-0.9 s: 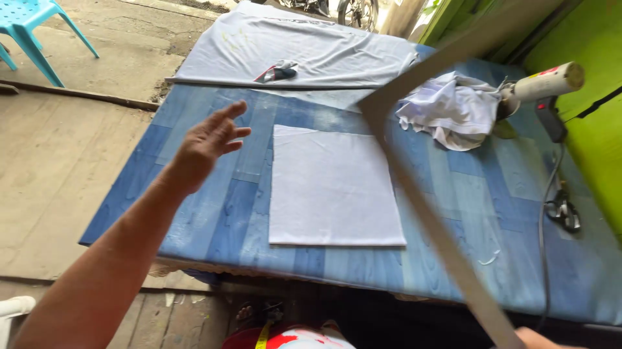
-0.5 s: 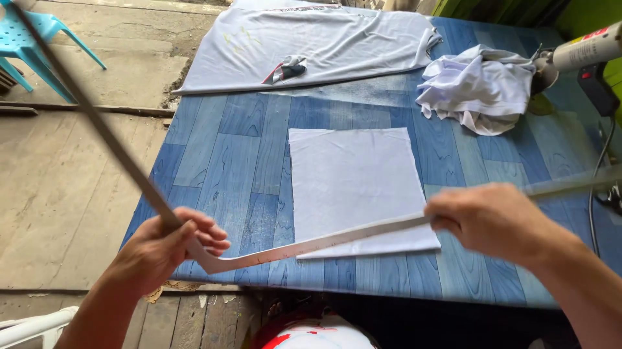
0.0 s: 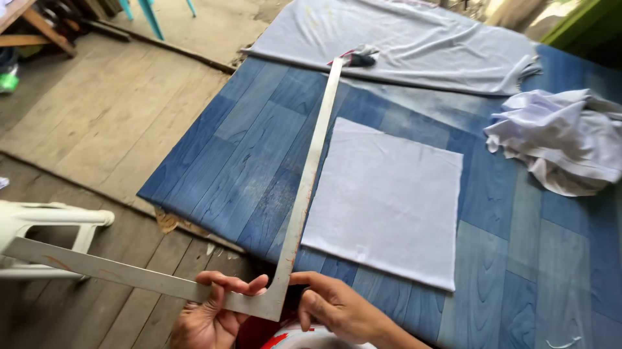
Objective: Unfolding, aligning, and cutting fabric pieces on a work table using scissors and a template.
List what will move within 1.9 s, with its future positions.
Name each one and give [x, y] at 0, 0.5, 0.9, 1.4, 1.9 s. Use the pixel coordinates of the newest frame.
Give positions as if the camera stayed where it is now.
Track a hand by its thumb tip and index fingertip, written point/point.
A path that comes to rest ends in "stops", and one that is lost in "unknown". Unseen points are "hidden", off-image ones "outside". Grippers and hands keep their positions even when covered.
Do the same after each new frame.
metal L-square ruler: [294, 231] [304, 233] [308, 213] [310, 177] [279, 159]
yellow tailor's chalk: hidden hidden hidden [399, 337] [487, 299]
right hand: [307, 294]/[284, 283] [286, 283]/[286, 301] [317, 259]/[315, 272] [398, 341]/[398, 312] [487, 305]/[477, 303]

